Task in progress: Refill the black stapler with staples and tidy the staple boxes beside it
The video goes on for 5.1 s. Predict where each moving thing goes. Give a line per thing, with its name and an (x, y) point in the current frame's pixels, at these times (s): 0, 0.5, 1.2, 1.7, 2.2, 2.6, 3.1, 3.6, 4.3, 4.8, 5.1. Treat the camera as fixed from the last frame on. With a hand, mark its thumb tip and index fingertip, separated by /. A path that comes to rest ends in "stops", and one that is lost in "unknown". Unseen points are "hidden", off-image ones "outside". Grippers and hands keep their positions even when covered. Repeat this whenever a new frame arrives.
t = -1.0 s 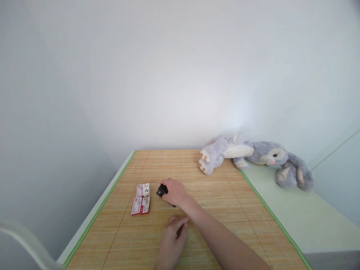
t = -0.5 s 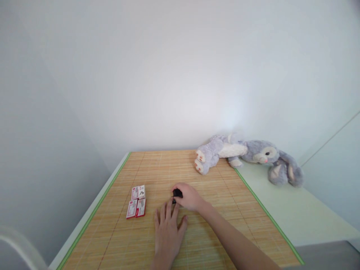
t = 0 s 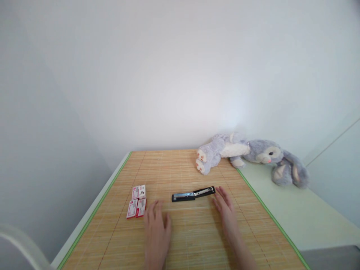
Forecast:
black stapler: (193, 195) (193, 195) (193, 195) (193, 195) (193, 195) (193, 195) (196, 202) (196, 202) (186, 202) (206, 199) (209, 198)
red and white staple box: (141, 208) (179, 218) (195, 215) (189, 217) (198, 216) (197, 217) (194, 218) (194, 218) (194, 218) (194, 218) (184, 220)
strip of metal staples: hidden hidden hidden (190, 215) (192, 217) (193, 215) (187, 203) hidden hidden hidden hidden
left hand: (165, 214)/(162, 199) (173, 227)/(177, 215) (182, 224)/(184, 208) (183, 224)/(184, 207) (191, 225)/(192, 214) (177, 203)/(174, 192) (184, 211)/(183, 203) (184, 211)/(183, 203) (184, 211)/(184, 203) (183, 221)/(196, 201) (185, 223)/(195, 207)
right hand: (218, 197)/(219, 189) (192, 214)/(191, 215) (204, 207)/(206, 208) (195, 213)/(191, 212) (207, 222)/(203, 217) (195, 220)/(192, 215) (187, 204)/(186, 205) (187, 212)/(184, 210) (185, 205)/(190, 200) (201, 194)/(203, 192) (207, 196)/(208, 194)

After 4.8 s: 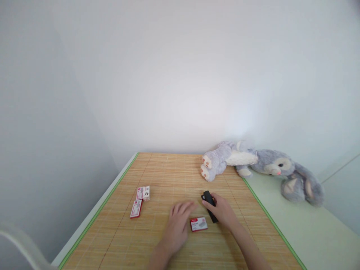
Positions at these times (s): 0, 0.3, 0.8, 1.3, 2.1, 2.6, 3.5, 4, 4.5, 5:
black stapler: (210, 206) (212, 206) (205, 208) (195, 209) stops
red and white staple box: (199, 224) (187, 225) (169, 217) (189, 216) (189, 216) (189, 216) hidden hidden hidden hidden
red and white staple box: (136, 208) (136, 208) (136, 208) (136, 208) (184, 211) (188, 219) (188, 219) hidden hidden hidden
red and white staple box: (139, 194) (139, 194) (139, 194) (139, 194) (139, 194) (139, 194) (187, 213) stops
small white printed box: (146, 193) (146, 193) (146, 193) (146, 193) (146, 193) (146, 193) (146, 193) (151, 192) (172, 197) (178, 198)
left hand: (185, 226)/(199, 207) (187, 229)/(198, 213) (173, 212)/(174, 210) (167, 203)/(166, 197) (184, 225)/(187, 204) (168, 203)/(169, 192) (186, 225)/(192, 206) (149, 190)/(146, 188) (173, 192)/(174, 190) (181, 184)/(181, 192)
right hand: (204, 201)/(206, 199) (210, 203)/(211, 201) (204, 206)/(205, 203) (202, 204)/(197, 201) (199, 207)/(194, 210) (199, 207)/(195, 209) stops

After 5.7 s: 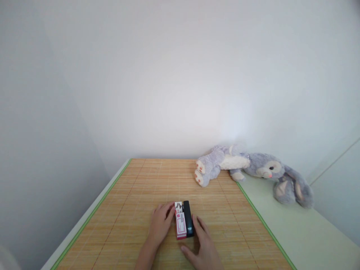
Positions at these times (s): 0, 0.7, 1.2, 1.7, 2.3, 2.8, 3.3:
black stapler: (188, 218) (186, 221) (186, 221) (187, 222) (187, 222) (203, 216) (233, 211)
red and white staple box: (181, 224) (178, 227) (179, 227) (179, 226) (179, 226) (197, 221) (228, 215)
small white printed box: (178, 207) (178, 209) (178, 209) (178, 209) (178, 209) (193, 205) (222, 200)
left hand: (174, 209)/(176, 204) (178, 241)/(176, 214) (179, 240)/(177, 216) (180, 239)/(179, 219) (180, 239)/(176, 215) (201, 235)/(195, 212) (230, 235)/(221, 206)
right hand: (187, 244)/(193, 216) (189, 241)/(190, 219) (188, 242)/(189, 219) (188, 240)/(189, 221) (189, 242)/(191, 218) (205, 235)/(203, 214) (236, 228)/(234, 209)

